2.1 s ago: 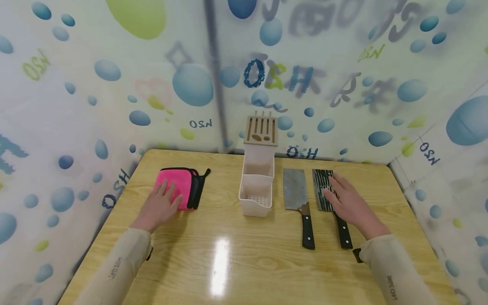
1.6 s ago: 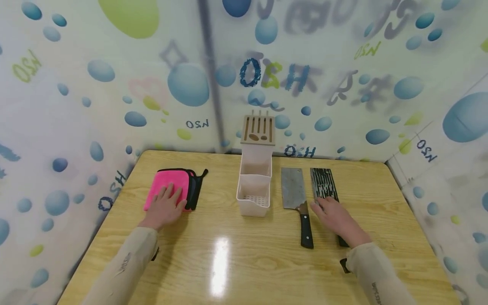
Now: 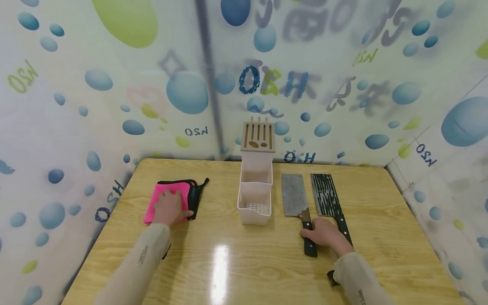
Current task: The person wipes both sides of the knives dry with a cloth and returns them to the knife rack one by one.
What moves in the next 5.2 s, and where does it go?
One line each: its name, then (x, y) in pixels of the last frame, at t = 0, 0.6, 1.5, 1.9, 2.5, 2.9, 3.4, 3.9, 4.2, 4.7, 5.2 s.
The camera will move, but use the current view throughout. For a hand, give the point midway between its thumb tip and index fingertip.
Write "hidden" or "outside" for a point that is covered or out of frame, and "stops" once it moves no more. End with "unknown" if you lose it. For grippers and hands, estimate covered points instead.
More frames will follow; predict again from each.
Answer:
pink and black cloth: (175, 199) (178, 203) (178, 204) (178, 204) (185, 194) (191, 183) (202, 171) (218, 161) (229, 157) (230, 158) (231, 164)
plain steel cleaver with black handle: (299, 209) (298, 206) (298, 194) (301, 183) (302, 172) (300, 168) (291, 164) (278, 166) (272, 168) (265, 172) (262, 174)
left hand: (181, 207) (184, 215) (179, 217) (181, 215) (178, 205) (182, 193) (194, 177) (210, 165) (221, 161) (234, 160) (243, 162)
right hand: (304, 234) (305, 229) (301, 210) (303, 201) (303, 192) (301, 190) (293, 189) (283, 191) (277, 194) (268, 197) (265, 199)

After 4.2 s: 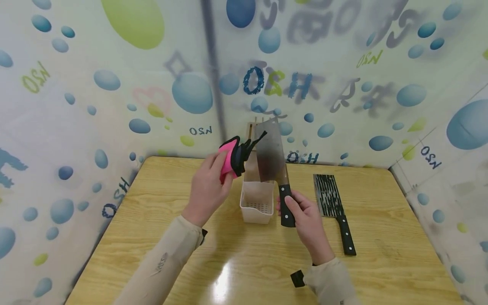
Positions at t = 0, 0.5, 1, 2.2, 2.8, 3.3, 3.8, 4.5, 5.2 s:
plain steel cleaver with black handle: (275, 169) (267, 173) (265, 174) (267, 172) (266, 172) (269, 168) (267, 170) (273, 163) (270, 168)
left hand: (225, 161) (237, 160) (246, 162) (254, 167) (256, 165) (254, 166) stops
right hand: (280, 194) (270, 197) (267, 198) (270, 196) (269, 197) (271, 195) (270, 195) (276, 188) (271, 193)

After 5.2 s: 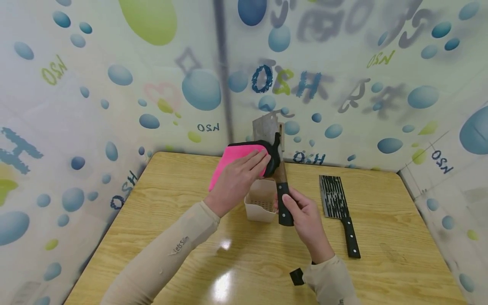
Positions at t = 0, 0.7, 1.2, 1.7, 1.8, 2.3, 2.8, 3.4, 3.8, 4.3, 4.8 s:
pink and black cloth: (242, 163) (236, 159) (228, 150) (222, 144) (221, 144) (223, 141) (228, 145) (238, 154) (243, 159) (243, 163) (240, 165)
plain steel cleaver with black handle: (275, 166) (273, 168) (269, 171) (268, 171) (268, 171) (263, 173) (265, 173) (271, 172) (274, 171) (279, 166) (280, 162)
left hand: (259, 165) (254, 161) (246, 150) (240, 142) (239, 142) (242, 137) (246, 144) (257, 155) (262, 162) (261, 166) (257, 168)
right hand: (276, 191) (277, 194) (275, 199) (275, 200) (274, 200) (272, 202) (272, 201) (275, 199) (277, 199) (281, 193) (284, 190)

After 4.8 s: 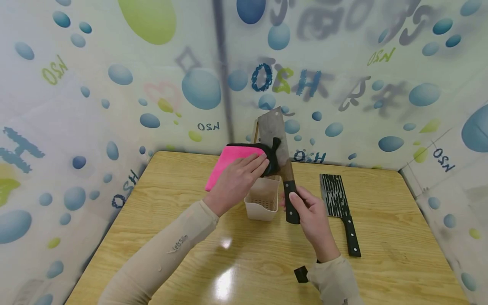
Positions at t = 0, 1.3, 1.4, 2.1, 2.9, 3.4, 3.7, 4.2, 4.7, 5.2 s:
pink and black cloth: (239, 164) (233, 149) (233, 147) (231, 139) (226, 138) (225, 141) (227, 145) (233, 151) (236, 156) (241, 163)
plain steel cleaver with black handle: (280, 161) (267, 172) (267, 172) (266, 174) (270, 172) (272, 171) (273, 170) (277, 168) (279, 164) (283, 161)
left hand: (257, 167) (252, 149) (252, 148) (249, 136) (243, 135) (242, 139) (245, 144) (250, 150) (254, 154) (258, 162)
right hand: (284, 189) (273, 200) (274, 200) (276, 204) (279, 201) (279, 200) (281, 197) (283, 195) (283, 191) (285, 187)

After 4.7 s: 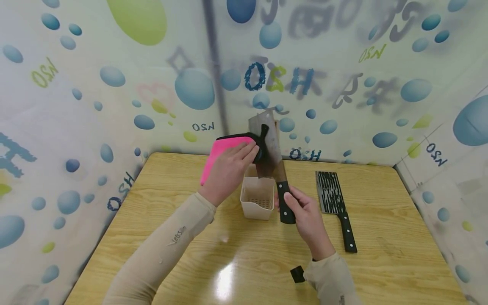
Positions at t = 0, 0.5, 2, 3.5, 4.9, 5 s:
pink and black cloth: (230, 155) (235, 162) (243, 164) (248, 177) (241, 165) (241, 166)
left hand: (248, 154) (252, 161) (263, 165) (272, 181) (260, 166) (262, 167)
right hand: (277, 190) (280, 185) (275, 187) (280, 180) (270, 189) (270, 188)

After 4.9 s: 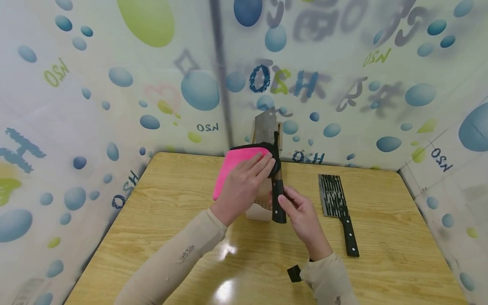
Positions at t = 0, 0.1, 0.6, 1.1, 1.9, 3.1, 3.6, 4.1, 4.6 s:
pink and black cloth: (244, 166) (245, 167) (248, 174) (248, 174) (243, 164) (245, 171) (248, 177) (246, 174) (242, 168)
left hand: (263, 167) (265, 168) (273, 180) (271, 181) (265, 166) (268, 175) (274, 185) (270, 178) (265, 170)

